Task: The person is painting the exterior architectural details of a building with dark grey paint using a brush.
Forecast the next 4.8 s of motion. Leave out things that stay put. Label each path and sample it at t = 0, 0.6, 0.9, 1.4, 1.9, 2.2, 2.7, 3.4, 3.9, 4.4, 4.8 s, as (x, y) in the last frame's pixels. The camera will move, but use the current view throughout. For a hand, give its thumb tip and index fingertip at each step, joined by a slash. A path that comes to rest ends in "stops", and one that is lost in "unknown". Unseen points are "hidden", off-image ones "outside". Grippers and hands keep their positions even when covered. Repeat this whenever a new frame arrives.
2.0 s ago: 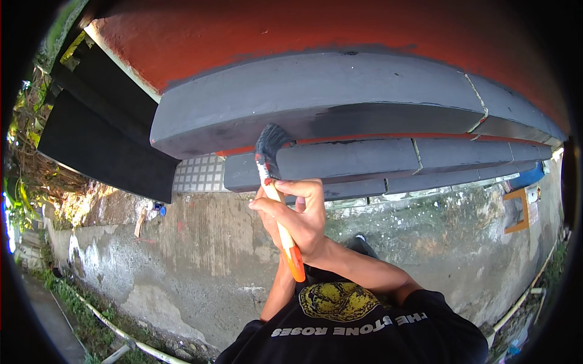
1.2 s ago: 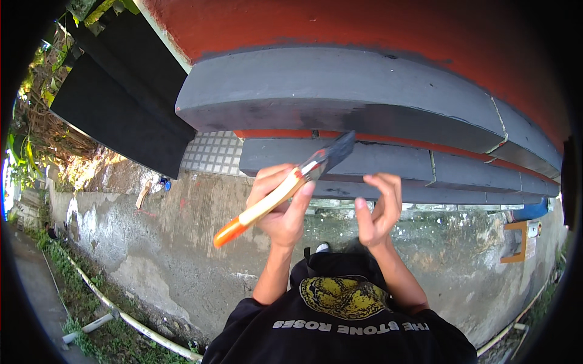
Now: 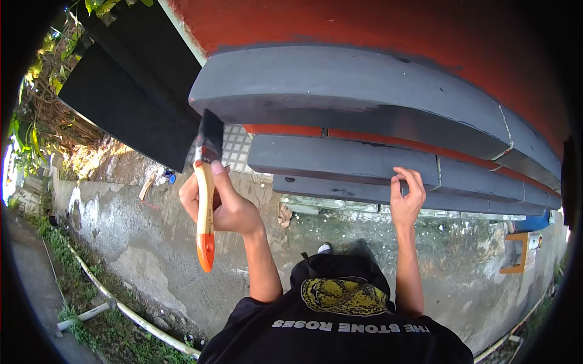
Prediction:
paintbrush with orange-tipped wooden handle: (205, 187) (374, 198) (250, 190) (227, 185) (316, 189) (275, 165) (350, 173) (344, 185) (281, 178) (337, 179) (299, 169)
left hand: (228, 162)/(220, 173) (389, 170)/(377, 169) (270, 160)/(256, 169) (251, 167)/(236, 179) (335, 168)/(311, 172) (311, 151)/(283, 155) (363, 152)/(341, 151) (360, 169)/(341, 171) (307, 157)/(284, 166) (358, 154)/(335, 154) (316, 149)/(293, 157)

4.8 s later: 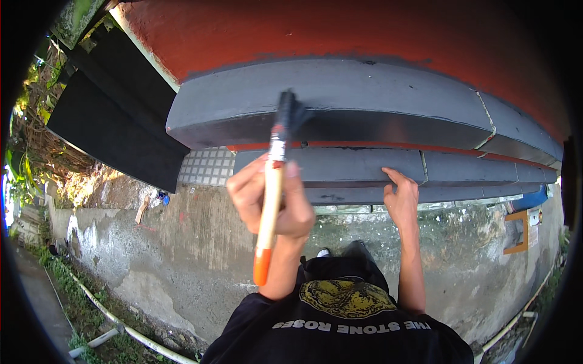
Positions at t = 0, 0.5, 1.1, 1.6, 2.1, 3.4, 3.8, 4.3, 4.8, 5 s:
paintbrush with orange-tipped wooden handle: (273, 185) (190, 188) (208, 193) (253, 196) (286, 200) (224, 208) (228, 206) (194, 188) (224, 187) (205, 188)
left hand: (289, 163)/(266, 174) (201, 165)/(192, 178) (218, 170)/(210, 182) (261, 172)/(248, 177) (300, 179)/(286, 186) (226, 183)/(218, 195) (225, 183)/(219, 194) (204, 164)/(196, 174) (230, 165)/(218, 173) (214, 169)/(202, 176)

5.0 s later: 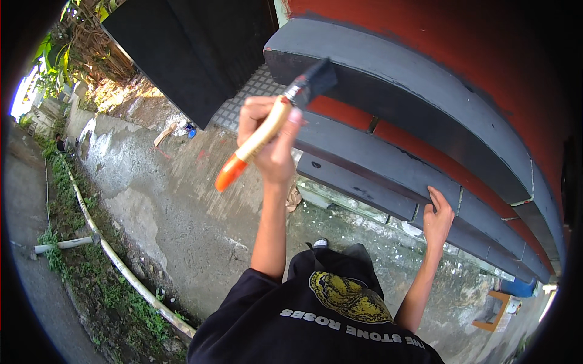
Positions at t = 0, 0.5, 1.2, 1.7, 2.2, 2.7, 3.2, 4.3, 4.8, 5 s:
paintbrush with orange-tipped wooden handle: (273, 125) (218, 101) (208, 106) (314, 134) (377, 171) (373, 157) (346, 149) (344, 155) (298, 142) (373, 182)
left hand: (292, 110)/(276, 111) (232, 89)/(223, 93) (224, 87)/(218, 95) (336, 115)/(315, 115) (394, 150)/(378, 146) (388, 141)/(373, 138) (363, 133)/(348, 134) (363, 140)/(350, 140) (318, 124)/(302, 130) (384, 165)/(369, 160)

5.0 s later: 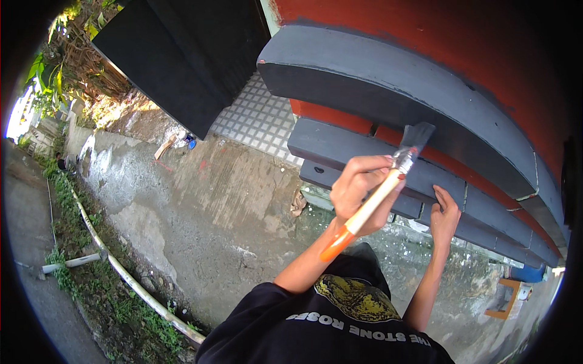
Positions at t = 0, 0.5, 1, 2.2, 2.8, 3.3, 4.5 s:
paintbrush with orange-tipped wooden handle: (383, 191) (366, 185) (394, 200) (416, 218) (362, 203) (469, 223) (453, 228)
left hand: (393, 173)/(378, 169) (371, 168)/(358, 168) (406, 187)/(395, 182) (432, 203)/(425, 196) (361, 200)/(352, 182) (339, 166)/(338, 149) (370, 173)/(352, 156)
right hand: (438, 209)/(437, 188) (439, 209)/(439, 187) (439, 209)/(438, 187) (438, 212)/(444, 192) (349, 192)/(358, 175) (463, 208)/(473, 207) (450, 218)/(460, 219)

